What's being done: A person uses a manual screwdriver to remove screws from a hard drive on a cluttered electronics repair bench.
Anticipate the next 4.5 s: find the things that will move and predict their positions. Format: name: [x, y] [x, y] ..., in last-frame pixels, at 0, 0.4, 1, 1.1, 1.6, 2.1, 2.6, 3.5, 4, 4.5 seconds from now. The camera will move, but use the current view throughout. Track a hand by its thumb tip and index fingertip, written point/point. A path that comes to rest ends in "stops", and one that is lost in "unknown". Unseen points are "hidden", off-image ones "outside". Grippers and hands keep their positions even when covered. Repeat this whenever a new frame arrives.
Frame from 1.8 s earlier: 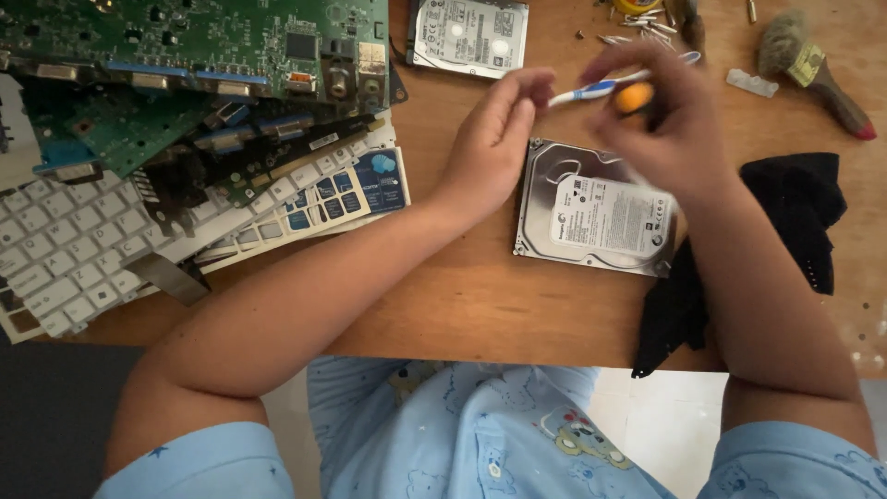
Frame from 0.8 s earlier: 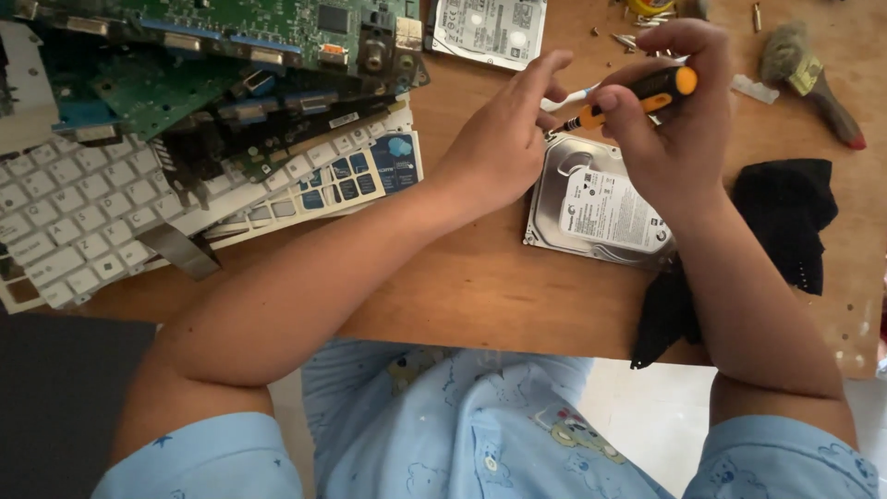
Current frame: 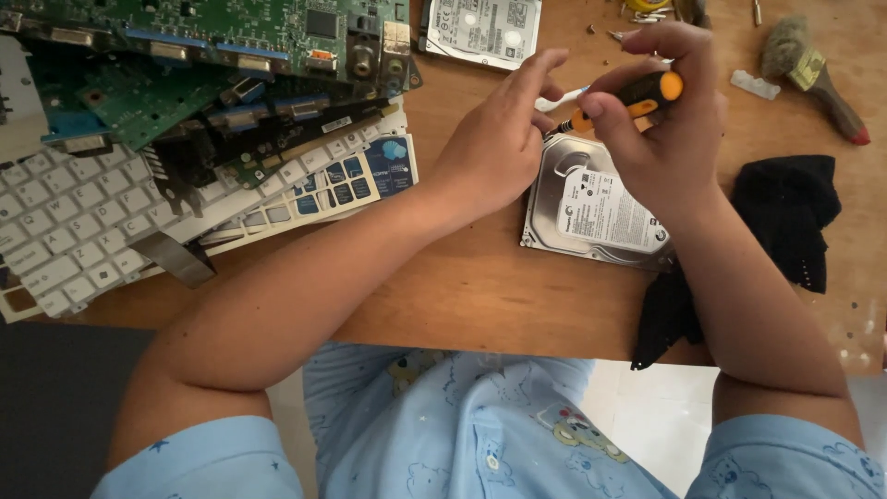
orange and black screwdriver: [618, 108] [599, 118] [669, 63] [667, 66] [625, 104] [622, 104] [623, 103] [610, 94] stops
left hand: [528, 127]/[564, 56] [527, 129]/[566, 59] [551, 127]/[554, 133] [552, 124]/[555, 131] [549, 121]/[552, 129] [545, 120]/[553, 127] [538, 123]/[555, 128] [535, 123]/[549, 129] [534, 118]/[553, 125] [595, 128]/[584, 98]
right hand: [587, 95]/[637, 52] [584, 106]/[598, 88] [682, 57]/[718, 33] [680, 55]/[721, 18] [635, 96]/[652, 74] [629, 101]/[640, 80] [627, 97]/[643, 76] [597, 95]/[636, 38] [601, 84]/[640, 35] [639, 88]/[636, 26]

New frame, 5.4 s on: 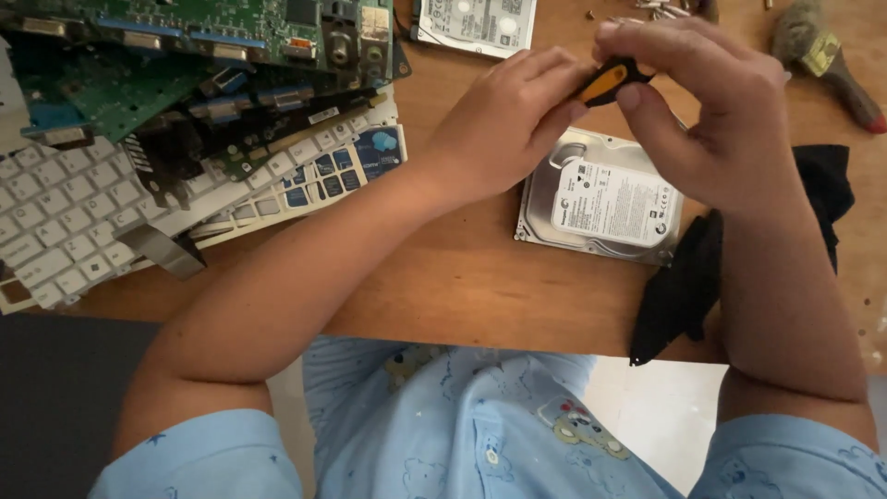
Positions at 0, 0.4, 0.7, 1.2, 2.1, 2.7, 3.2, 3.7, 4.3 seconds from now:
orange and black screwdriver: [596, 87] [604, 89] [604, 84] [608, 90] [607, 91] [617, 85] [611, 92] [606, 89] [609, 96]
left hand: [582, 104]/[601, 75] [579, 98]/[584, 82] [602, 108]/[596, 74] [604, 122]/[600, 70] [582, 106]/[609, 76] [591, 105]/[601, 78] [580, 108]/[608, 82] [562, 105]/[590, 80] [585, 116]/[594, 96]
right hand: [626, 75]/[610, 38] [594, 113]/[617, 23] [582, 88]/[624, 52] [601, 77]/[628, 64] [600, 85]/[612, 67] [591, 90]/[619, 69] [574, 105]/[601, 76] [603, 96]/[607, 49] [590, 106]/[608, 32]

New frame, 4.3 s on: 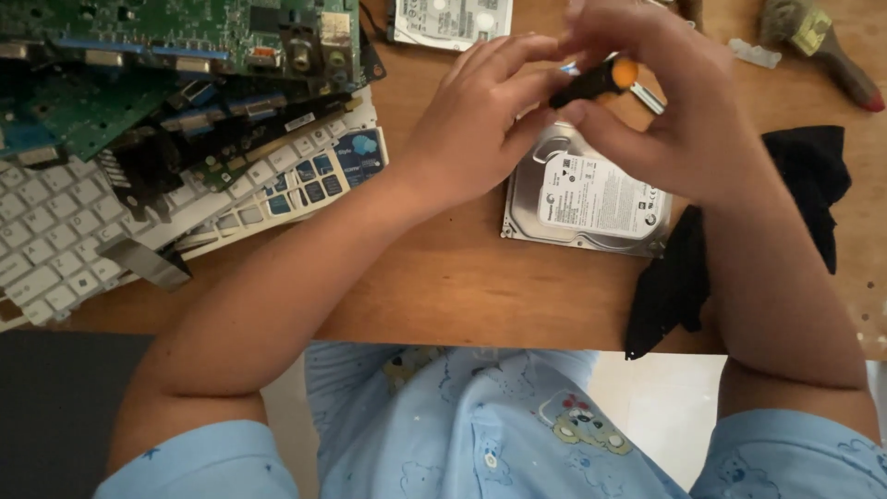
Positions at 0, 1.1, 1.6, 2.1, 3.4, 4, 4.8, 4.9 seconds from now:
orange and black screwdriver: [583, 87] [580, 82] [590, 69] hidden [599, 211] [551, 244] stops
left hand: [563, 108]/[571, 87] [561, 100]/[567, 79] [533, 93]/[538, 91] [518, 126]/[516, 129] [536, 138]/[520, 119] [541, 150]/[514, 127] [543, 147]/[515, 124] [543, 147]/[519, 119]
right hand: [563, 99]/[575, 22] [548, 100]/[580, 54] [555, 70]/[620, 55] unknown

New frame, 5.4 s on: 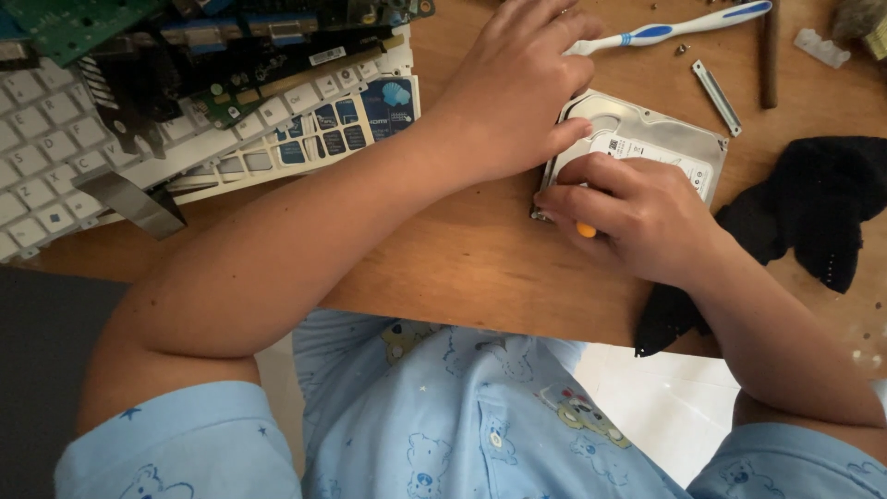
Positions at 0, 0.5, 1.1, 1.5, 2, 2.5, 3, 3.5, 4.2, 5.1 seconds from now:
orange and black screwdriver: [583, 229] [582, 231] [752, 148] [792, 127] [683, 219] [646, 223] [628, 231] [624, 207] [607, 212] [621, 211]
large silver hard drive with white label: [629, 176] [629, 176] [632, 177] [648, 179] [645, 173] stops
left hand: [591, 127]/[575, 86] [589, 128]/[574, 87] [582, 130]/[581, 102] [533, 213]/[549, 205] [542, 206]/[549, 209] [546, 205]/[551, 204] [548, 206]/[552, 203] [547, 205]/[554, 204] [568, 209]/[553, 206] [610, 235]/[593, 198]
right hand: [558, 199]/[546, 203] [550, 202]/[544, 203] [720, 145]/[718, 130] [787, 134]/[847, 88] [672, 248]/[727, 180] [624, 260]/[665, 180] [592, 263]/[629, 192] [658, 223]/[664, 173] [624, 235]/[631, 205] [605, 238]/[625, 208]

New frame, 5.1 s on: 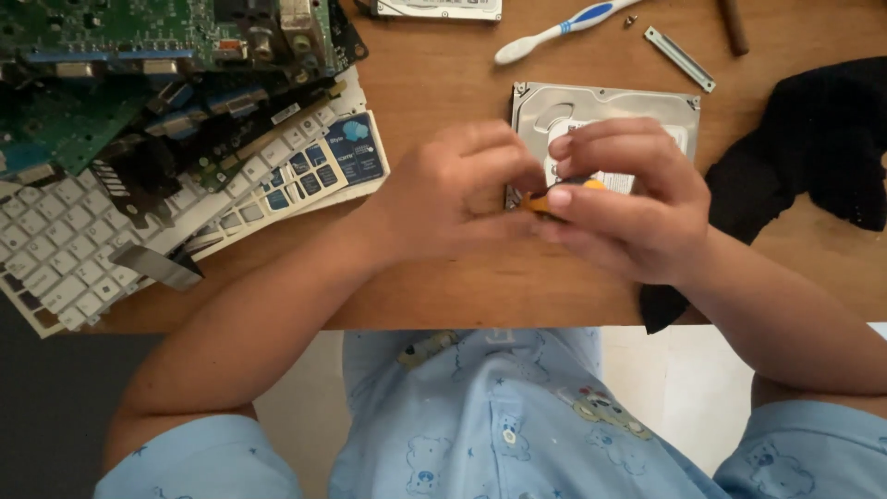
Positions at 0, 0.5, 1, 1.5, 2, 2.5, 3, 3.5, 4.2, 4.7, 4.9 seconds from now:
left hand: [550, 222]/[534, 191] [555, 226]/[535, 177] [550, 231]/[550, 170] [537, 224]/[554, 174] [533, 215]/[553, 173] [537, 218]/[550, 158] [540, 219]/[540, 187] [538, 218]/[553, 181] [549, 218]/[536, 191] [546, 222]/[533, 194] [539, 215]/[551, 187]
right hand: [548, 226]/[556, 195] [571, 218]/[554, 195] [579, 206]/[566, 194] [576, 227]/[564, 187] [578, 216]/[565, 192] [580, 213]/[563, 184] [579, 209]/[555, 192] [595, 200]/[552, 195] [562, 224]/[574, 169] [561, 247]/[578, 169] [587, 244]/[569, 183]

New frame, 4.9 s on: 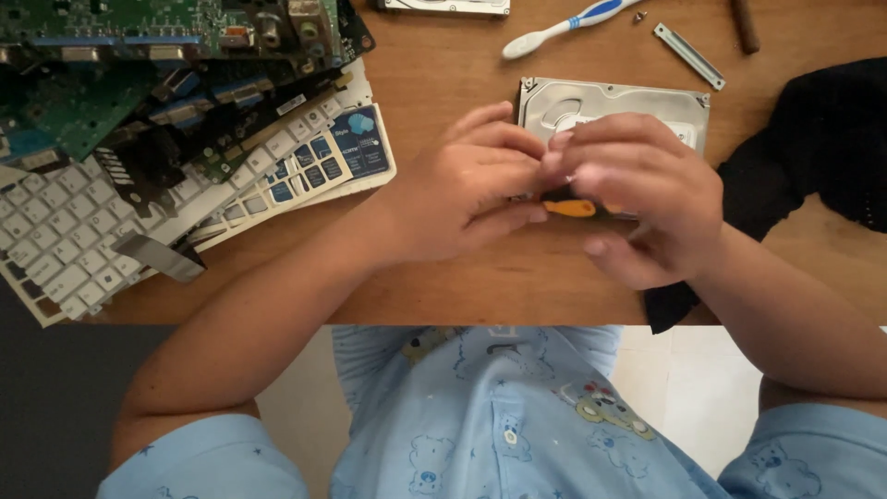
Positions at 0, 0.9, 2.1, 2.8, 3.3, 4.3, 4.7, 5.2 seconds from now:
orange and black screwdriver: [568, 205] [560, 201] [571, 198] [567, 190] [620, 141] [815, 7] [833, 8] [831, 10]
large silver hard drive with white label: [611, 147] [611, 147] [611, 147] [611, 147] [611, 147] [624, 155] [642, 159] [667, 124]
left hand: [546, 211]/[558, 184] [560, 221]/[552, 189] [556, 217]/[541, 190] [541, 205]/[553, 185] [543, 238]/[566, 142] [556, 229]/[599, 110] [591, 206]/[586, 116] [575, 162]/[627, 119]
right hand: [595, 241]/[578, 178] [575, 224]/[569, 171] [576, 246]/[580, 158] [577, 217]/[583, 150] [623, 144]/[646, 99] outside outside outside

